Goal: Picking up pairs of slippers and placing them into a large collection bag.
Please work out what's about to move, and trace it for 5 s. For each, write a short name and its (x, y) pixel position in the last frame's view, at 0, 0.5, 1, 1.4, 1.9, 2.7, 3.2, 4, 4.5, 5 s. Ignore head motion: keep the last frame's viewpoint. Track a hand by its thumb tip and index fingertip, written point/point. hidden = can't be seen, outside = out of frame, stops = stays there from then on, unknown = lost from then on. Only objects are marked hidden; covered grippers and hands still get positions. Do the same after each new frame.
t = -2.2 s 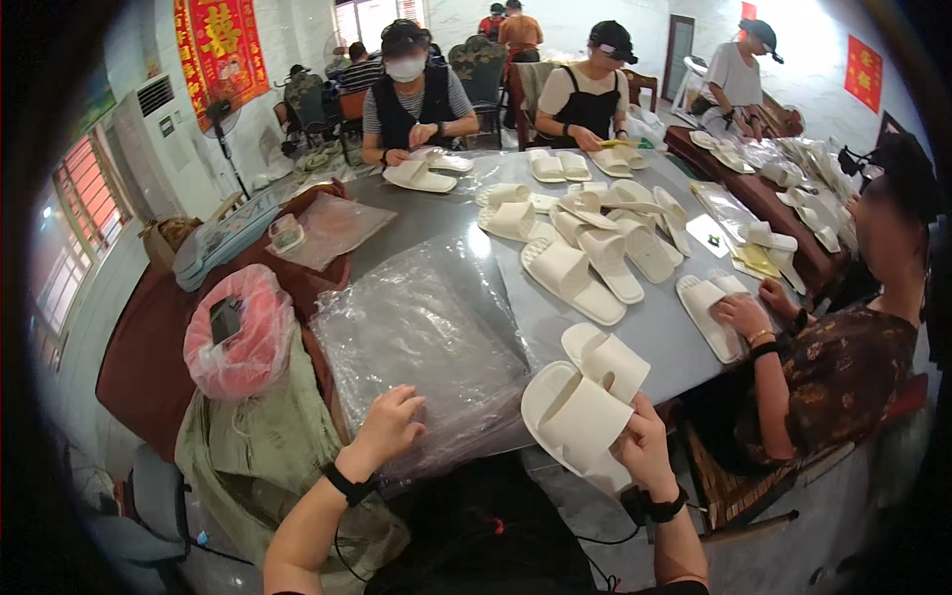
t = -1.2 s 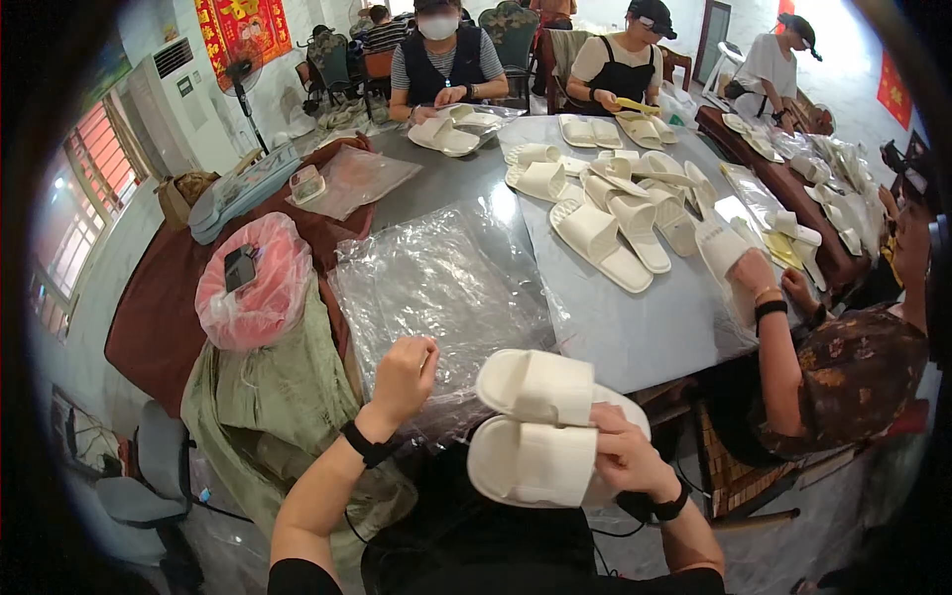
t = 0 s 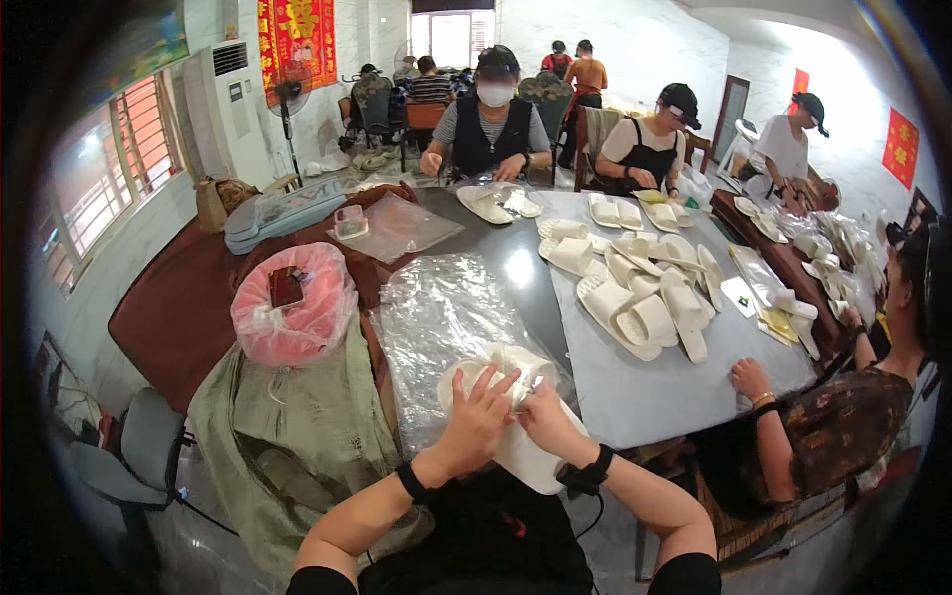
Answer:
pair of white slippers: (509, 409) (527, 399) (517, 401) (525, 369) (485, 382) (493, 358) (491, 357) (491, 357) (481, 356) (495, 351)
clear plastic bag: (464, 342) (466, 354) (469, 357) (491, 358) (469, 368) (469, 361) (481, 372) (480, 377) (463, 369) (473, 363)
left hand: (509, 418)/(507, 406) (483, 403)/(487, 396) (505, 398)/(520, 360) (525, 432)/(567, 393) (497, 414)/(510, 364) (536, 436)/(546, 384) (451, 466)/(457, 433) (430, 444)/(445, 428) (412, 405)/(416, 382) (446, 415)/(454, 392)
right hand: (518, 417)/(513, 411) (537, 396)/(536, 392) (518, 412)/(512, 400) (519, 380)/(519, 360) (472, 396)/(473, 371) (480, 361)/(483, 349) (538, 464)/(529, 432) (564, 436)/(552, 425) (538, 390)/(540, 383) (540, 378)/(541, 378)

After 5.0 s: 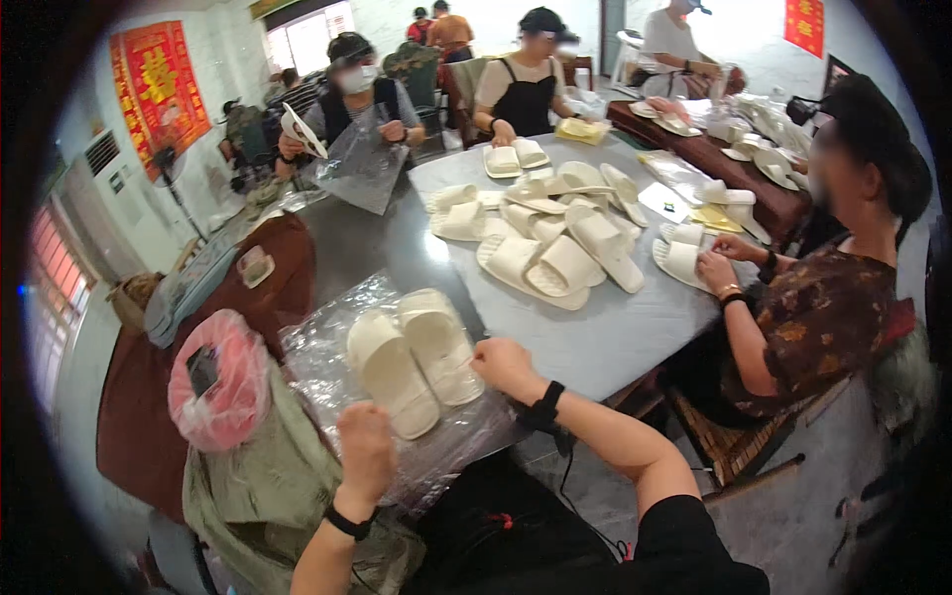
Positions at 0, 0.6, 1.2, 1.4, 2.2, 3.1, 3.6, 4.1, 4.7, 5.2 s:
pair of white slippers: (412, 357) (378, 358) (199, 551) (229, 586) (278, 594) (323, 546) (296, 543) hidden hidden hidden
clear plastic bag: (402, 372) (376, 363) (196, 547) (228, 583) (283, 589) (330, 541) (302, 541) hidden hidden hidden
green woven sack: (260, 498) (260, 498) (260, 498) (260, 498) (260, 498) (255, 549) (252, 539) (271, 520) (328, 513) (289, 545)
left hand: (390, 437)/(387, 413) (386, 417)/(373, 384) outside/(175, 585) outside outside (404, 555)/(402, 551) (343, 550)/(348, 543) (334, 561)/(312, 543) (335, 591)/(315, 574) outside
right hand: (474, 363)/(476, 362) (409, 366)/(411, 365) (422, 553)/(381, 545) (395, 490)/(358, 459) (407, 560)/(360, 554) outside outside outside (424, 364)/(389, 318) (402, 444)/(388, 397)

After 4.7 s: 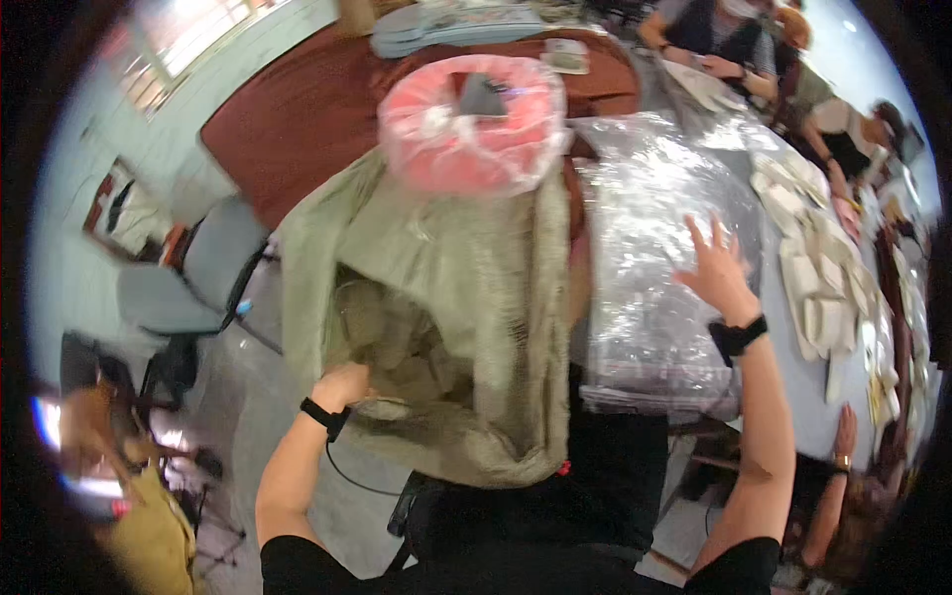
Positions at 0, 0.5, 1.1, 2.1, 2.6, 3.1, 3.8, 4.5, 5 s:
green woven sack: (431, 320) (361, 324) (417, 299) stops
pair of white slippers: hidden hidden hidden (851, 270) (827, 255) (818, 260) (809, 245) (841, 274) (723, 456)
left hand: (365, 396)/(358, 365) (246, 392)/(244, 380) (368, 362)/(347, 295) (592, 394)/(617, 349) (604, 374)/(626, 339) (600, 382)/(623, 345) (596, 384)/(621, 347) (604, 356)/(630, 335) (640, 329)/(641, 313)
right hand: (683, 281)/(689, 218) (632, 337)/(651, 284) (640, 349)/(656, 302) (650, 356)/(660, 314) (810, 259)/(820, 243) (814, 260)/(815, 261) (794, 238)/(792, 231) (832, 288)/(834, 298) (691, 485)/(685, 462)

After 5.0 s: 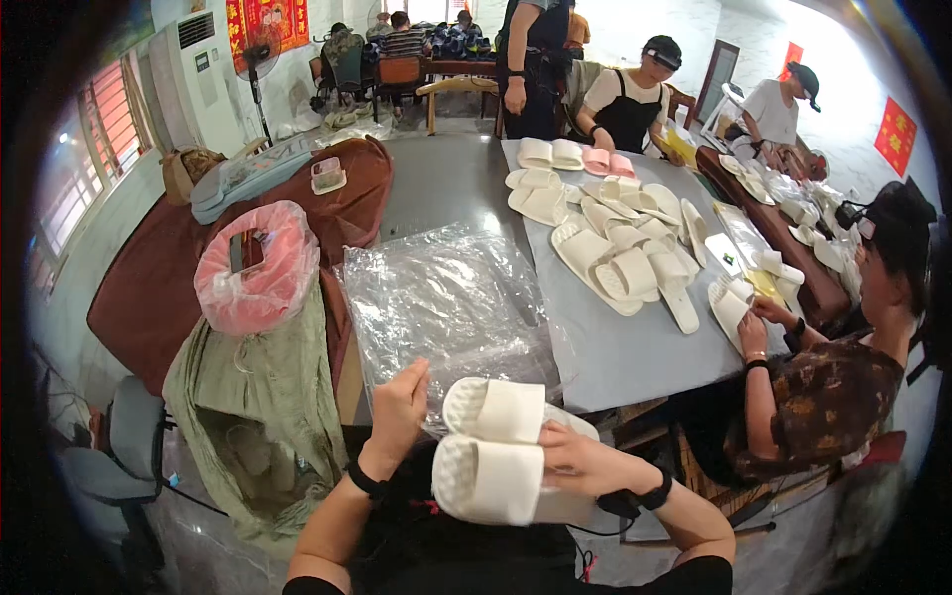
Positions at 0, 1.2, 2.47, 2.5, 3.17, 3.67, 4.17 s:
pair of white slippers: (509, 451) (472, 341) (476, 321) (476, 321) (469, 322) (455, 317) (415, 300)
clear plastic bag: (446, 320) (449, 327) (455, 340) (452, 340) (446, 325) (445, 326) (412, 300)
left hand: (425, 378)/(424, 364) (445, 410)/(477, 371) (414, 429)/(440, 407) (416, 430)/(441, 411) (405, 399)/(402, 371) (461, 411)/(456, 345) (394, 342)/(400, 316)
right hand: (540, 485)/(513, 468) (454, 365)/(452, 351) (598, 394)/(562, 370) (596, 396)/(558, 376) (549, 364)/(548, 359) (505, 333)/(498, 338) (470, 401)/(462, 367)

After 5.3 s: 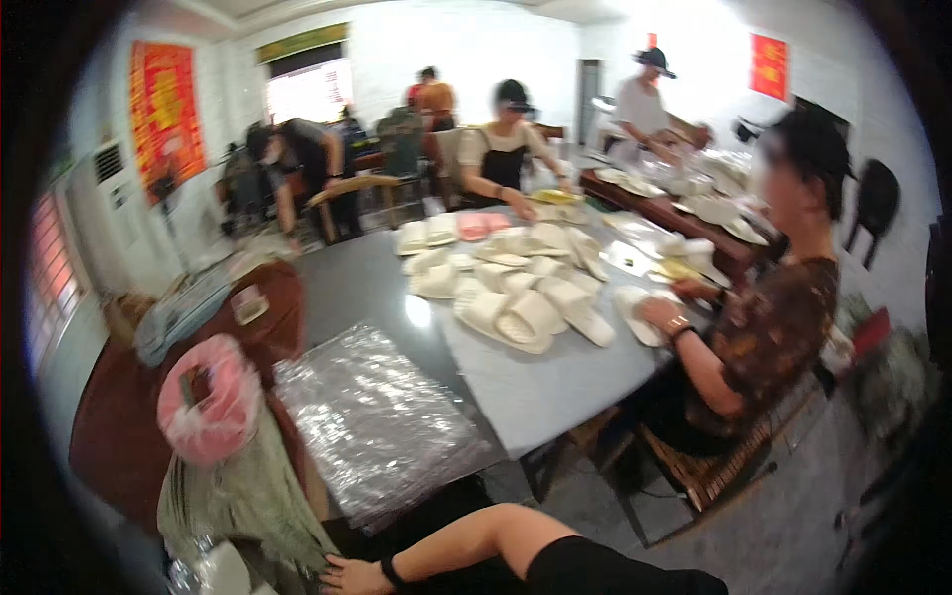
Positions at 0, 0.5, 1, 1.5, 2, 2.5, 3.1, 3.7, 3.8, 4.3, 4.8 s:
green woven sack: (241, 513) (265, 511) (269, 506) (267, 488) (259, 496) stops
pair of white slippers: (216, 571) (310, 542) hidden hidden hidden hidden hidden hidden hidden hidden hidden
clear plastic bag: (211, 568) (315, 542) hidden hidden hidden hidden hidden hidden hidden hidden hidden
pair of white slippers: hidden hidden hidden (530, 269) (560, 263) (526, 270) (549, 241) (517, 416) (507, 438) (480, 477) (472, 464)
clear plastic bag: (379, 419) (379, 419) (379, 419) (379, 419) (379, 419) (379, 419) (379, 419) (397, 396) (397, 396) (402, 396) (391, 394)
left hand: (180, 541)/(178, 532) (334, 564)/(340, 557) (342, 521)/(332, 506) (340, 553)/(333, 544) (311, 581)/(306, 574) (360, 505)/(369, 483) (425, 503)/(419, 460) (415, 480)/(406, 441) (414, 482)/(405, 445) (402, 462)/(398, 451) (389, 440)/(390, 436)
right hand: outside/(325, 590) (382, 594)/(388, 593) outside (395, 543)/(355, 529) (576, 267)/(580, 255) (520, 274)/(521, 272) (561, 241)/(559, 239) (566, 435)/(542, 420) (562, 452)/(534, 441) (530, 491)/(501, 489) (518, 481)/(498, 474)

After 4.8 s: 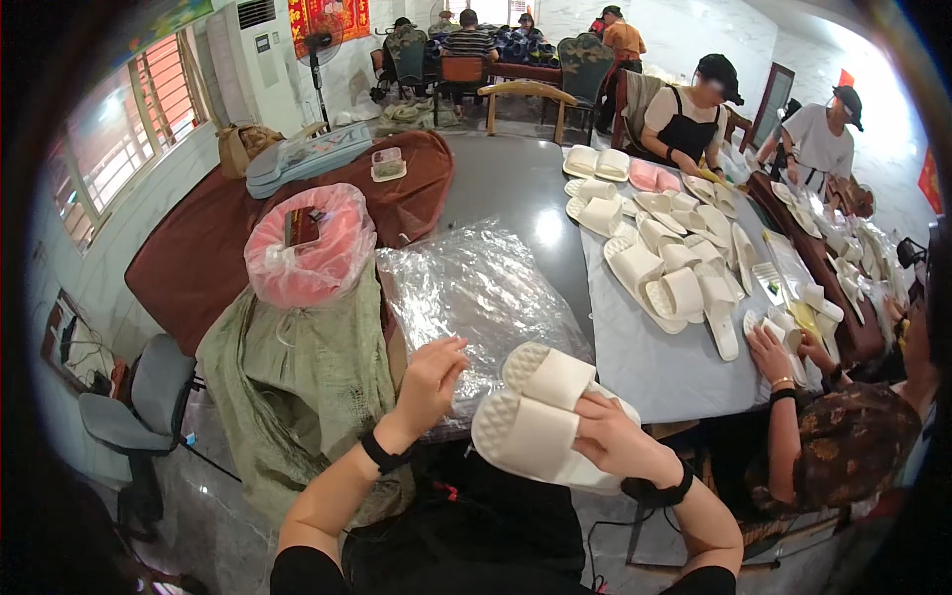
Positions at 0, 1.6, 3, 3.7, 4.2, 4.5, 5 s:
pair of white slippers: (550, 416) (550, 303) (535, 303) (502, 292) (455, 297) (365, 345) (205, 432)
clear plastic bag: (479, 315) (513, 320) (504, 318) (496, 308) (445, 299) (356, 340) (199, 424)
left hand: (460, 362)/(463, 358) (491, 397)/(521, 373) (459, 373)/(460, 375) (502, 387)/(500, 329) (404, 332)/(402, 315) (305, 378)/(305, 356) (195, 456)/(202, 449)
right hand: (571, 444)/(556, 431) (544, 319)/(546, 307) (605, 358)/(606, 360) (549, 327)/(547, 318) (514, 403)/(516, 364) (515, 405)/(515, 367) (544, 389)/(541, 358)

